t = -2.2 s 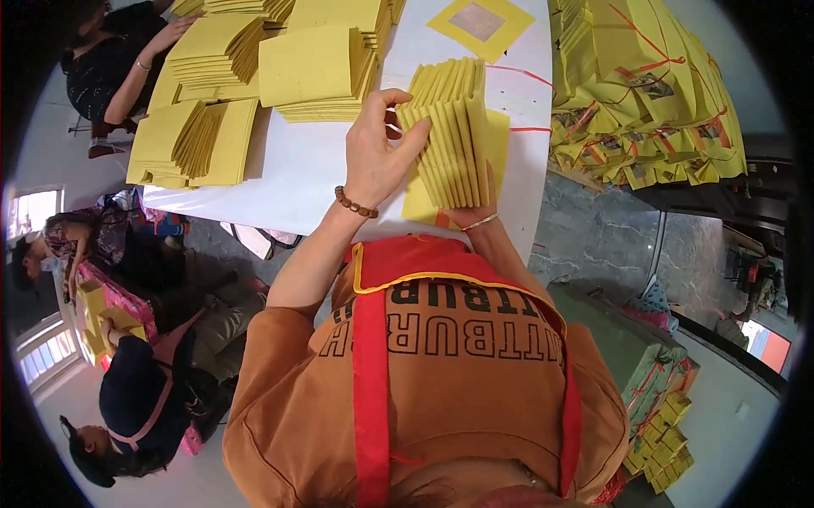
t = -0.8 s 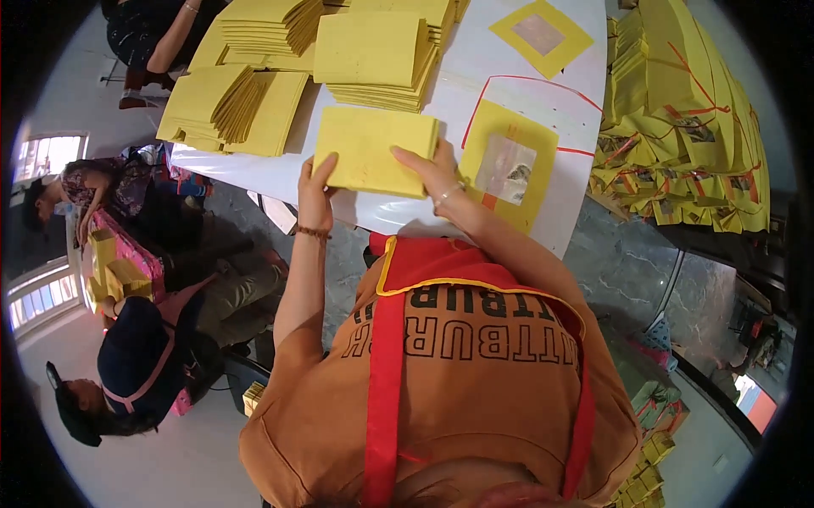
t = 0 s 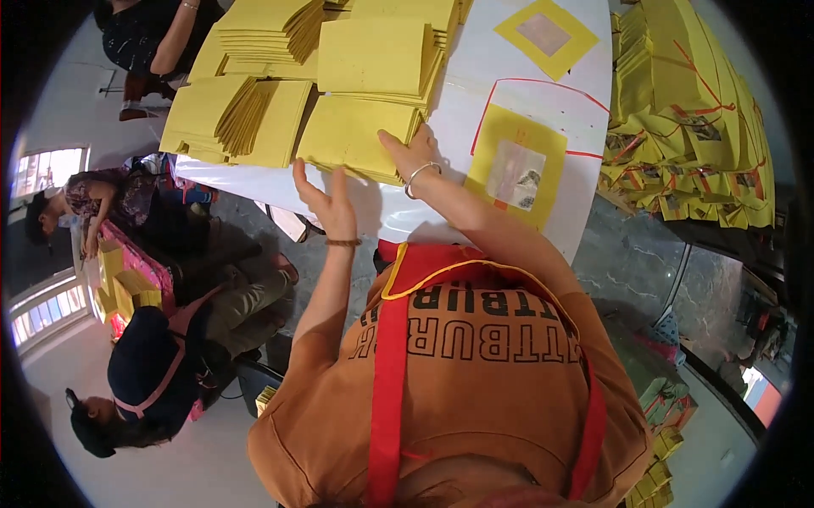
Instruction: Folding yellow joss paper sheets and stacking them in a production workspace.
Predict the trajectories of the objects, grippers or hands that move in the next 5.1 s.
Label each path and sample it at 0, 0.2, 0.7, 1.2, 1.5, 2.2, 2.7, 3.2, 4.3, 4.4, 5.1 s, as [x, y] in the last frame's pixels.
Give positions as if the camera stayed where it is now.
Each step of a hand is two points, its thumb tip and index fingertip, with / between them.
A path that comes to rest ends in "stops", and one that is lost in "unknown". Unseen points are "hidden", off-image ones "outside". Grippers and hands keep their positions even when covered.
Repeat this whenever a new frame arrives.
stack of folded yellow joss paper: [359, 135] [365, 133] [376, 132] stops
left hand: [333, 167]/[308, 156] [370, 159]/[350, 133] [371, 152]/[357, 131] [411, 83]/[393, 47] [415, 94]/[403, 62] [462, 156]/[471, 124] [474, 209]/[480, 197] [474, 195]/[474, 190] [475, 177]/[470, 185] [475, 177]/[470, 185] [467, 178]/[474, 183]
right hand: [379, 137]/[414, 125] [379, 137]/[415, 127] [516, 173]/[512, 158] [550, 196]/[552, 184] [545, 203]/[546, 192] [509, 203]/[521, 176] [529, 196]/[528, 184] [546, 190]/[530, 185] [523, 205]/[530, 180] [524, 203]/[530, 180] [528, 204]/[526, 189]

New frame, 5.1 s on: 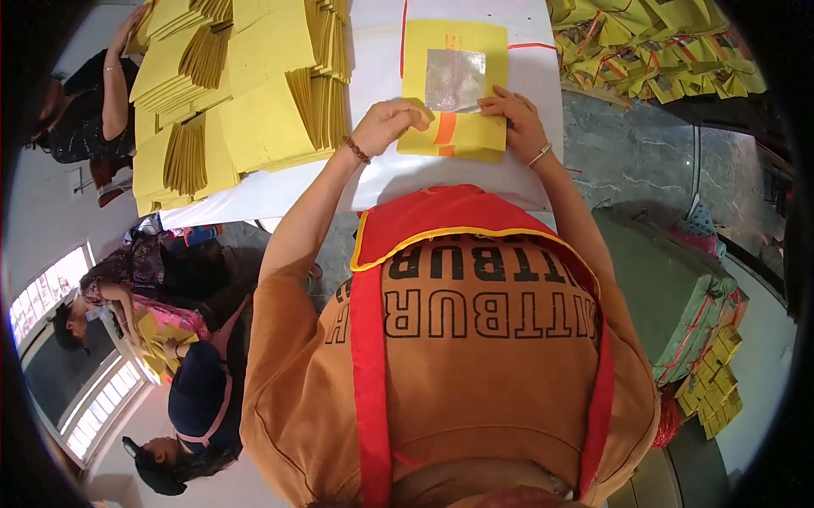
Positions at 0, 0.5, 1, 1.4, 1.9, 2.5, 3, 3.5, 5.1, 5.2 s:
yellow joss paper sheets with silver foil: [454, 86] [458, 79] [464, 124] [459, 116] [462, 115] [463, 114] [467, 110] [465, 115] [451, 113] [449, 113]
left hand: [414, 119]/[424, 122] [420, 107]/[431, 82] [418, 142]/[438, 126] [431, 149]/[432, 138] [432, 124]/[416, 114] [432, 120]/[405, 101] [471, 125]/[461, 85] [476, 149]/[478, 96] [459, 153]/[456, 98] [459, 155]/[457, 98]
right hand: [495, 123]/[485, 108] [493, 116]/[491, 107] [506, 158]/[495, 140] [495, 165]/[492, 145] [495, 134]/[502, 102] [491, 131]/[498, 103] [490, 128]/[498, 101] [480, 131]/[491, 101] [448, 126]/[462, 88] [447, 126]/[462, 88]

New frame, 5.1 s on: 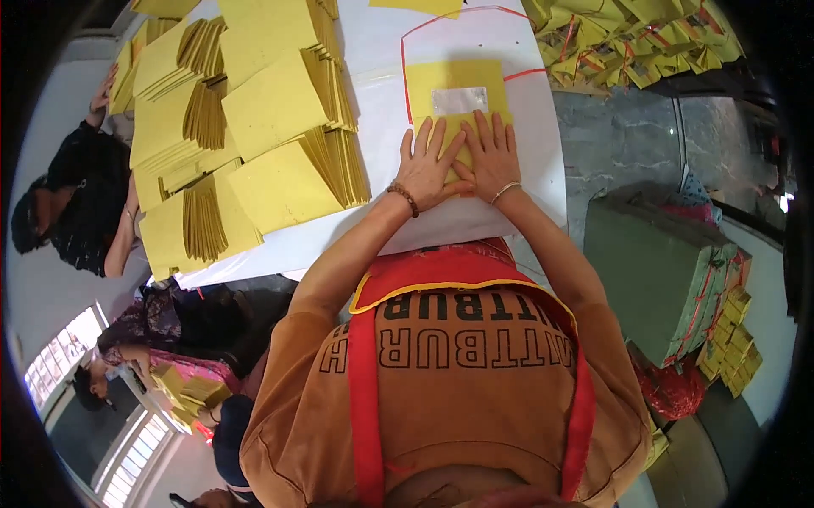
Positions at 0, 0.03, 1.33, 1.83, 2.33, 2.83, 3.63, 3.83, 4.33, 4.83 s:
yellow joss paper sheets with silver foil: [458, 150] [456, 150] [242, 215] [296, 200] [288, 198] stops
left hand: [470, 187]/[461, 134] [470, 188]/[461, 135] [248, 215]/[236, 186] [300, 203]/[305, 172] [332, 212]/[311, 181] [294, 203]/[277, 191] [295, 154]/[267, 140] [305, 133]/[273, 119] [302, 135]/[274, 118] [315, 132]/[303, 113]
right hand: [455, 161]/[464, 123] [455, 161]/[464, 123] [344, 222]/[318, 201] [349, 204]/[336, 188] [332, 208]/[318, 183] [332, 208]/[320, 184] [333, 138]/[325, 114] [328, 130]/[328, 98] [325, 107]/[348, 83] [315, 175]/[352, 134]

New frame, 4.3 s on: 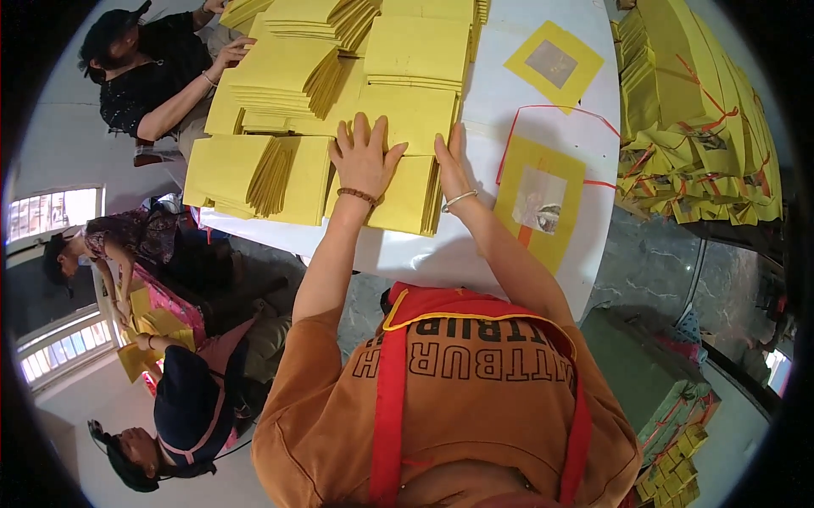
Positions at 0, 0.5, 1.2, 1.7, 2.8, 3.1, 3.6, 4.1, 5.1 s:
yellow joss paper sheets with silver foil: [538, 202] [538, 202] [538, 202] [531, 201] [515, 232] [520, 222] [511, 232] stops
red plastic string: [553, 107] [553, 107] [553, 107] [553, 107] [553, 114] [567, 151] [579, 186] [590, 237] [585, 219]
left hand: [399, 147]/[382, 118] [413, 151]/[411, 129] [407, 138]/[404, 120] [449, 163]/[449, 138] [488, 257]/[499, 234] [498, 255]/[508, 231] [462, 256]/[498, 254] [579, 251]/[588, 241] [565, 232]/[561, 216]
right hand: [435, 135]/[457, 122] [397, 189]/[440, 168] [542, 211]/[571, 193] [553, 207]/[574, 186] [546, 213]/[548, 200] [564, 196]/[563, 195] [586, 194]/[583, 188] [621, 221]/[612, 219] [611, 240]/[605, 235]

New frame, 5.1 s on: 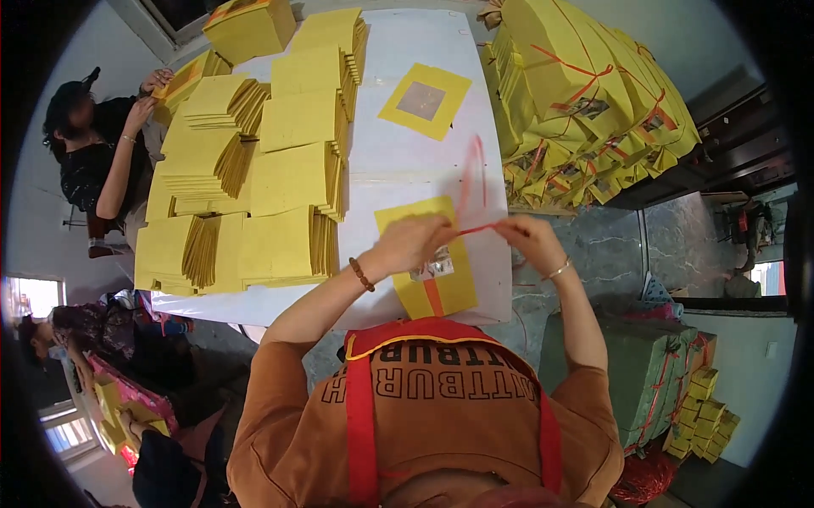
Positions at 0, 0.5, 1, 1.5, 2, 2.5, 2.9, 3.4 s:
red plastic string: [473, 222] [435, 210] [474, 207] [408, 156] [462, 205] [393, 92] [370, 63] [379, 77]
left hand: [451, 238]/[445, 226] [417, 162]/[423, 182] [455, 219]/[451, 186] [417, 157]/[426, 145] [440, 208]/[449, 206] [373, 82]/[384, 87] [375, 87]/[373, 86] [383, 110]/[381, 89]
right hand: [500, 230]/[496, 228] [440, 221]/[431, 206] [507, 152]/[502, 158] [459, 170]/[440, 164] [450, 167]/[446, 170] [489, 172]/[459, 172] [487, 224]/[483, 217] [494, 220]/[489, 212]

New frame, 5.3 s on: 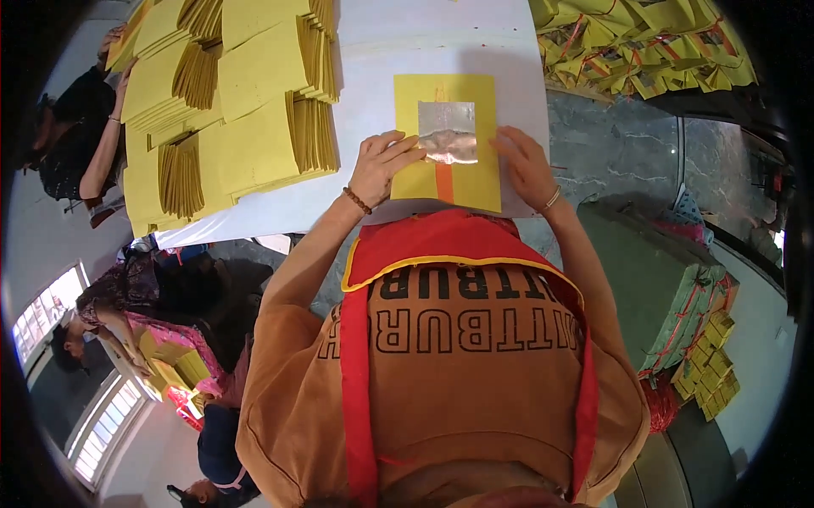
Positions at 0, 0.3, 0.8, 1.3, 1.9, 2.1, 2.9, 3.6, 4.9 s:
yellow joss paper sheets with silver foil: [445, 140] [445, 123] [447, 117] [449, 116] [449, 116] [445, 116] [440, 118] [458, 117] [444, 154]
left hand: [409, 168]/[420, 150] [410, 153]/[414, 144] [414, 128]/[398, 107] [416, 121]/[391, 89] [431, 114]/[426, 75] [463, 121]/[471, 91] [453, 136]/[462, 103] [443, 130]/[443, 91] [423, 189]/[431, 166]
right hand: [504, 157]/[495, 141] [484, 159]/[481, 150] [484, 130]/[497, 109] [483, 125]/[489, 103] [482, 125]/[487, 105] [480, 125]/[485, 105] [439, 123]/[458, 88] [450, 126]/[461, 90] [474, 177]/[469, 144]

